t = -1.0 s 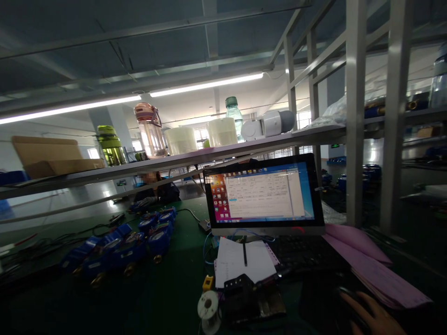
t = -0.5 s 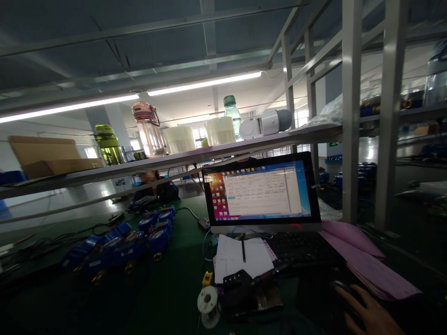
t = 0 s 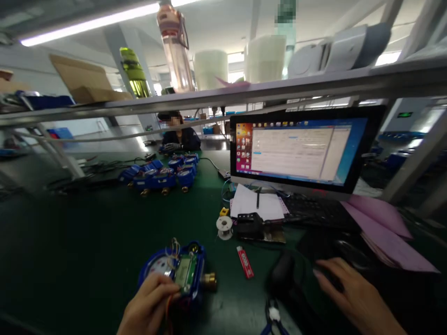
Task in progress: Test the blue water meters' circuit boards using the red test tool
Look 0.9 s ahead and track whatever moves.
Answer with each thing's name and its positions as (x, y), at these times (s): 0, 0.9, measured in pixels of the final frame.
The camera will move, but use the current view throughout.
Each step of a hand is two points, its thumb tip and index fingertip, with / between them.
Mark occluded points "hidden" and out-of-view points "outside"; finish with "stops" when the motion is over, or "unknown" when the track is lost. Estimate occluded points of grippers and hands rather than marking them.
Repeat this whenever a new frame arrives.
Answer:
black barcode scanner: (290, 284) (240, 279)
yellow and green test leads: (168, 318) outside
right hand: (318, 275)/(315, 264) (251, 300)/(250, 301)

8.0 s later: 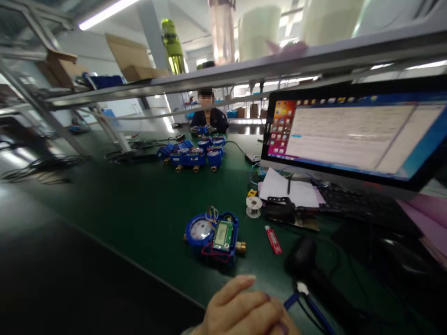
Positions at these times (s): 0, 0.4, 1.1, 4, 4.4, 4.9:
blue water meter: (213, 234) (213, 234) (214, 236) (210, 233) (207, 233) (221, 244)
red test tool: (273, 240) (273, 240) (273, 240) (273, 240) (261, 235) (243, 227)
left hand: outside (217, 279)/(205, 249) (203, 252)/(199, 212) (203, 219)/(200, 222) (187, 227)/(182, 217) (219, 273)/(212, 251)

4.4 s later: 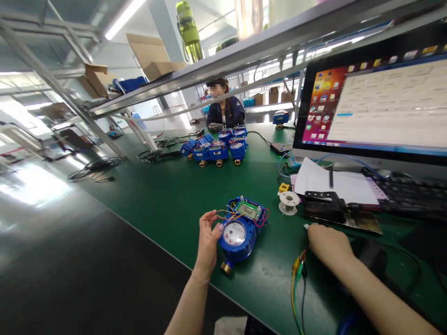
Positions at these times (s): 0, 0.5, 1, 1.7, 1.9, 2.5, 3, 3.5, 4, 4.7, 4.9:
blue water meter: (241, 231) (258, 244) (260, 231) (256, 233) (259, 232) (259, 231) (260, 232) (260, 233) (261, 232) stops
red test tool: (303, 235) (284, 226) (270, 200) (286, 255) (267, 278) (269, 257) (267, 260) (264, 264) (263, 261) (263, 262) (287, 272)
left hand: (221, 224)/(214, 213) (261, 277)/(247, 249) (283, 292)/(262, 253) (229, 251)/(233, 207) (229, 252)/(234, 208) (230, 248)/(234, 208) (230, 246)/(233, 209) (233, 243)/(232, 209) (230, 246)/(233, 209) (228, 245)/(231, 207) (225, 238)/(220, 206)
right hand: (317, 232)/(313, 237) (274, 227)/(273, 230) (262, 210)/(269, 209) (282, 228)/(280, 261) (264, 247)/(267, 283) (264, 242)/(269, 264) (264, 241)/(267, 263) (260, 240)/(264, 268) (260, 239)/(263, 266) (260, 241)/(263, 272) (275, 236)/(281, 273)

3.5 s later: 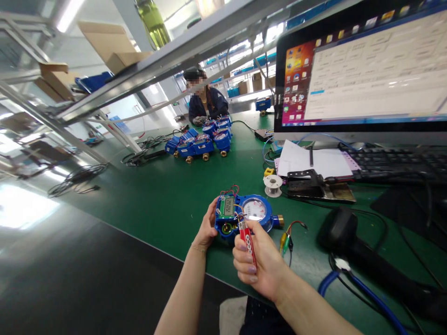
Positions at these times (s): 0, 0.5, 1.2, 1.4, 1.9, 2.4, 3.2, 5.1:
blue water meter: (244, 217) (243, 216) (243, 216) (244, 215) (240, 209) (246, 214) (227, 216) (240, 136)
red test tool: (248, 245) (247, 242) (247, 243) (266, 247) (259, 214) (275, 197) hidden hidden
left hand: (220, 230)/(219, 199) (216, 233)/(220, 198) (214, 232)/(218, 197) (210, 226)/(204, 197) (237, 219)/(239, 218) (233, 222)/(231, 218) (229, 236)/(212, 220) unknown
right hand: (245, 223)/(247, 247) (244, 223)/(246, 246) (245, 224)/(245, 251) (254, 217)/(261, 249) (247, 214)/(247, 220) (257, 203)/(256, 196) unknown

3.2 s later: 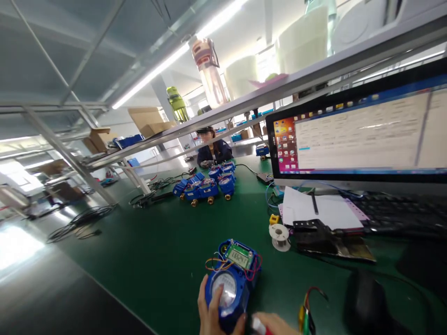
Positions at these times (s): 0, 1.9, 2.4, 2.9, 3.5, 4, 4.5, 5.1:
blue water meter: (232, 279) (243, 181) stops
blue water meter: hidden hidden hidden (347, 296) (239, 287) (241, 283) stops
red test tool: hidden hidden (301, 294) (301, 294) (301, 294) (292, 290) (307, 286) (326, 281)
yellow and green test leads: (306, 316) (306, 316) (306, 316) (306, 316) (306, 316) (306, 316) (303, 320) outside

